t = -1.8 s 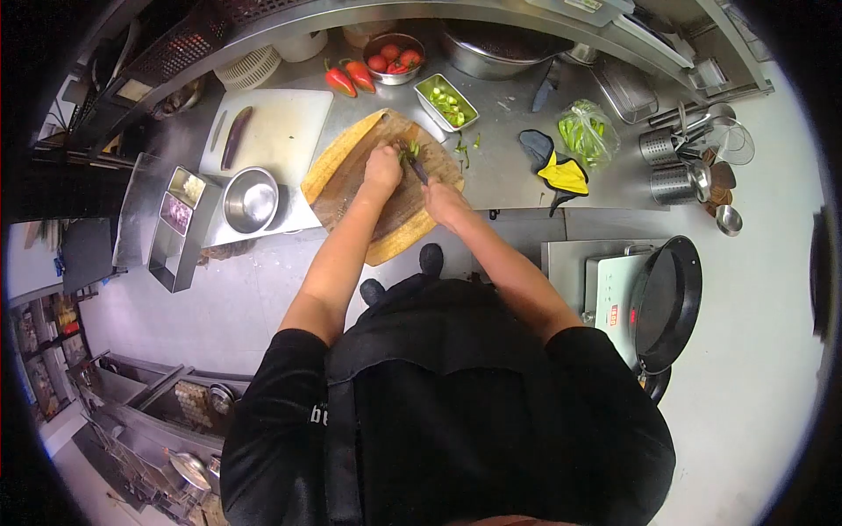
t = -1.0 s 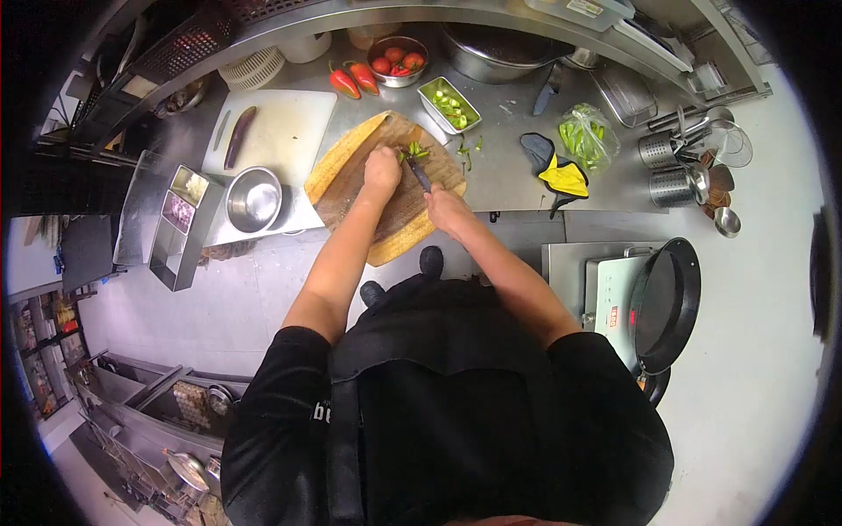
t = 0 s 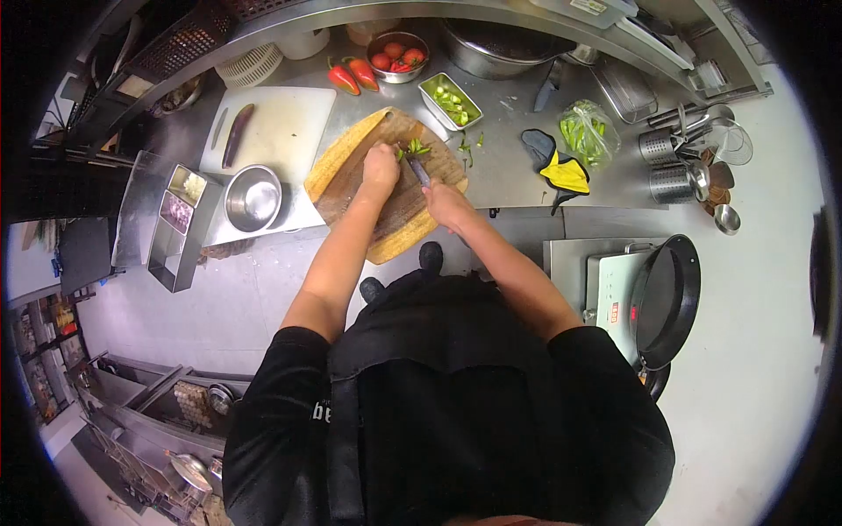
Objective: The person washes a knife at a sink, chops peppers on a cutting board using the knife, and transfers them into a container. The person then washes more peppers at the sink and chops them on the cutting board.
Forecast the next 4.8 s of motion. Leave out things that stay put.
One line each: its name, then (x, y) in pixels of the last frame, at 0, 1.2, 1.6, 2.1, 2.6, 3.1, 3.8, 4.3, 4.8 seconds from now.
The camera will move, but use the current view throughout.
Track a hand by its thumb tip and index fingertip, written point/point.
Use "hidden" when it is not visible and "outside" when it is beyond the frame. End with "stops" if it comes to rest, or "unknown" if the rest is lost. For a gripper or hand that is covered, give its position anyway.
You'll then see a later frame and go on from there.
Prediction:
kitchen knife: (422, 175) (413, 172) (419, 175) (412, 172) (416, 176) (417, 176) (414, 174) (440, 187) (434, 174)
left hand: (392, 153)/(393, 151) (392, 155)/(392, 153) (389, 155)/(393, 151) (387, 156)/(391, 152) (388, 152)/(390, 150) (385, 154)/(387, 152) (387, 153)/(386, 153) (437, 152)/(437, 153) (402, 59)/(404, 53)

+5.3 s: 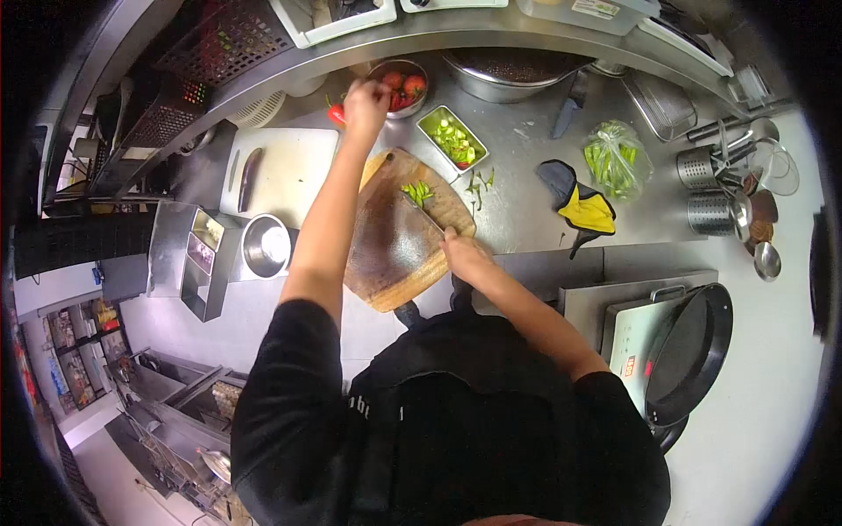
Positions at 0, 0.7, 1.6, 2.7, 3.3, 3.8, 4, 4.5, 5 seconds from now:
kitchen knife: (438, 227) (427, 226) (418, 214) (423, 228) (420, 218) (421, 230) (420, 228) (420, 222) (419, 232)
small red chili pepper: (391, 96) (391, 208) (403, 199) (403, 200) (400, 201) (400, 200) (401, 201) (398, 202) (392, 200)
left hand: (386, 97)/(385, 96) (390, 209)/(389, 207) (400, 203)/(400, 201) (399, 199)/(398, 201) (399, 201)/(397, 201) (397, 199)/(397, 197) (397, 199)/(396, 198) (394, 207)/(395, 205) (389, 205)/(391, 206)
right hand: (442, 242)/(451, 239) (433, 242)/(444, 240) (422, 226)/(432, 224) (430, 241)/(439, 241) (423, 230)/(432, 229) (428, 246)/(438, 245) (427, 246)/(435, 248) (424, 234)/(433, 235) (428, 246)/(437, 245)

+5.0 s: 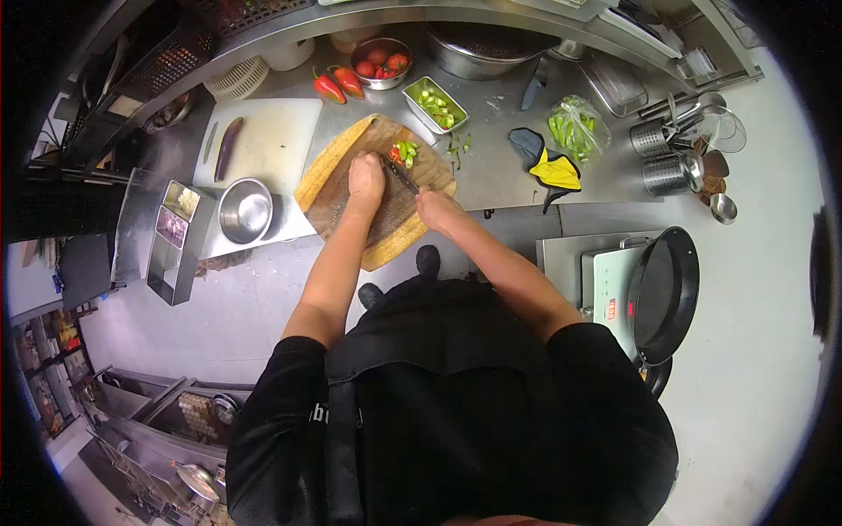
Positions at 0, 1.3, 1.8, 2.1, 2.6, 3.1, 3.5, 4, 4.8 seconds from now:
small red chili pepper: hidden hidden hidden (354, 144) (377, 156) (388, 159) stops
left hand: (376, 162)/(377, 164) (386, 56)/(379, 58) (382, 55)/(378, 52) (369, 136)/(366, 137) (376, 164)/(373, 160) (389, 163)/(385, 156) (385, 164)/(384, 158) stops

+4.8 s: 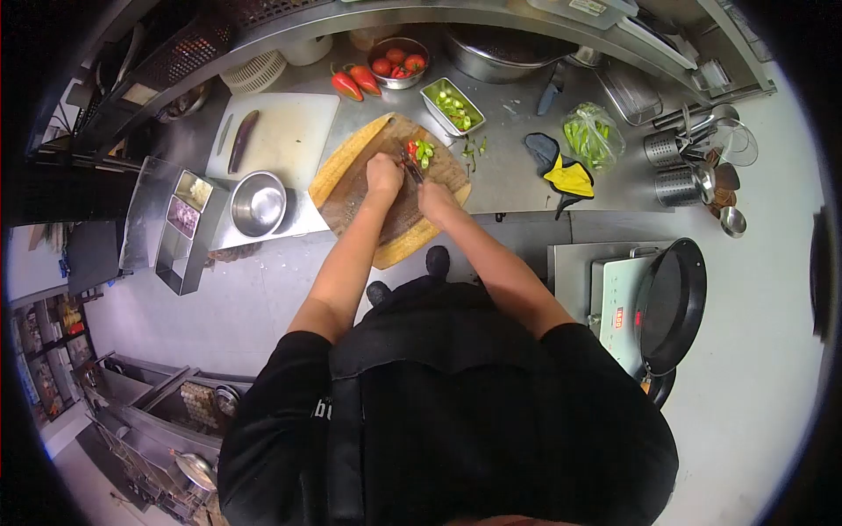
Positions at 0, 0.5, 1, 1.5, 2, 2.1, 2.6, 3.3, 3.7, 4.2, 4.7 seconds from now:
left hand: (400, 166)/(399, 162) (397, 159)/(398, 159) (398, 164)/(396, 164) (396, 163)/(396, 163) (392, 164)/(392, 164) (391, 165)/(392, 166) (390, 166)/(389, 163) (423, 80)/(421, 83) (406, 55)/(396, 61) (394, 56)/(388, 59) (382, 149)/(386, 145)
right hand: (423, 187)/(427, 191) (430, 192)/(437, 198) (420, 182)/(425, 189) (430, 195)/(436, 200) (433, 191)/(438, 196) (432, 194)/(439, 199) (425, 191)/(433, 192) (434, 193)/(442, 196) stops

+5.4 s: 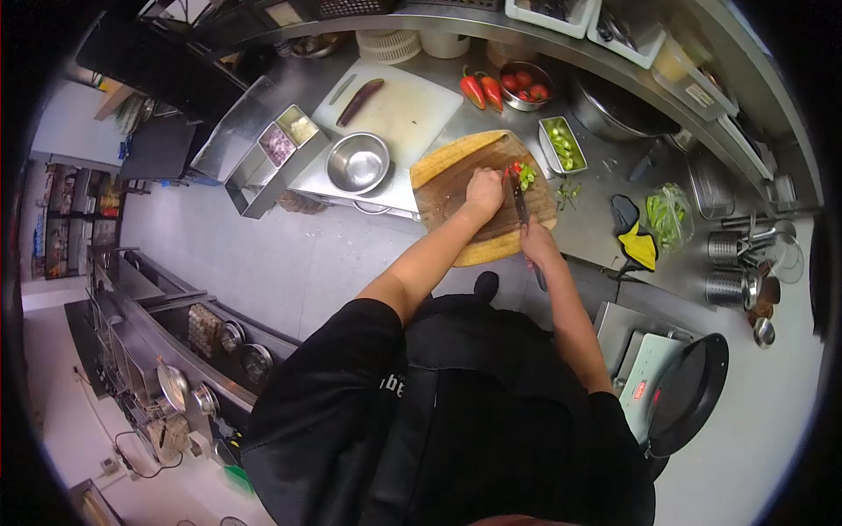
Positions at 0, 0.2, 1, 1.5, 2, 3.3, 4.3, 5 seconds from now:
kitchen knife: (522, 212) (521, 210) (516, 203) (517, 192) (520, 202) (512, 192) (512, 193) (516, 203)
right hand: (525, 222)/(529, 227) (524, 222)/(528, 227) (520, 218)/(524, 219) (521, 204)/(521, 212) (521, 213)/(523, 221) (514, 202)/(517, 209) (514, 202)/(516, 210) (519, 214)/(523, 222)

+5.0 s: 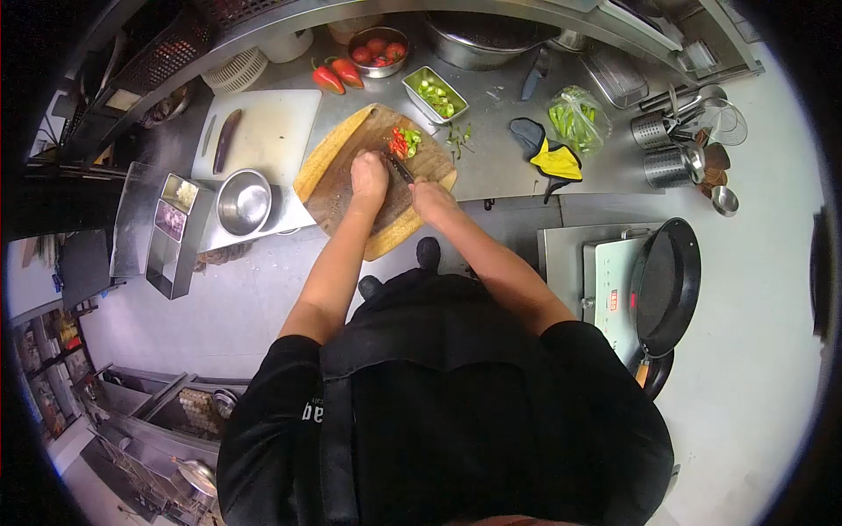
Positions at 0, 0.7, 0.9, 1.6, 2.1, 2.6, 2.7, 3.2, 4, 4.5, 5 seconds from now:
kitchen knife: (405, 174) (408, 167) (406, 172) (394, 158) (416, 193) (408, 166) (414, 147) (447, 112) (429, 131) (417, 143) (390, 166)
wooden cutting board: (375, 179) (375, 179) (375, 179) (375, 179) (375, 182) (357, 172) (357, 159) (367, 148) (349, 182) (367, 171) (376, 164)
pile of chopped peppers: (404, 142) (404, 142) (404, 142) (404, 142) (404, 142) (396, 128) (403, 114) (438, 92) (435, 99) stops
left hand: (380, 157)/(379, 158) (378, 156)/(378, 156) (378, 157)/(376, 156) (436, 140)/(443, 134) (351, 226)/(356, 228) (323, 223)/(325, 210) (325, 209)/(327, 196) (329, 189)/(329, 180) (326, 228)/(333, 219) (341, 217)/(335, 239) (369, 49)/(370, 49)
right hand: (411, 183)/(420, 188) (413, 178)/(421, 184) (413, 183)/(423, 188) (413, 184)/(418, 188) (434, 212)/(435, 193) (424, 187)/(426, 167) (430, 170)/(434, 151) (457, 122)/(460, 117) (464, 95)/(473, 93) (436, 153)/(442, 155) (404, 172)/(408, 175)

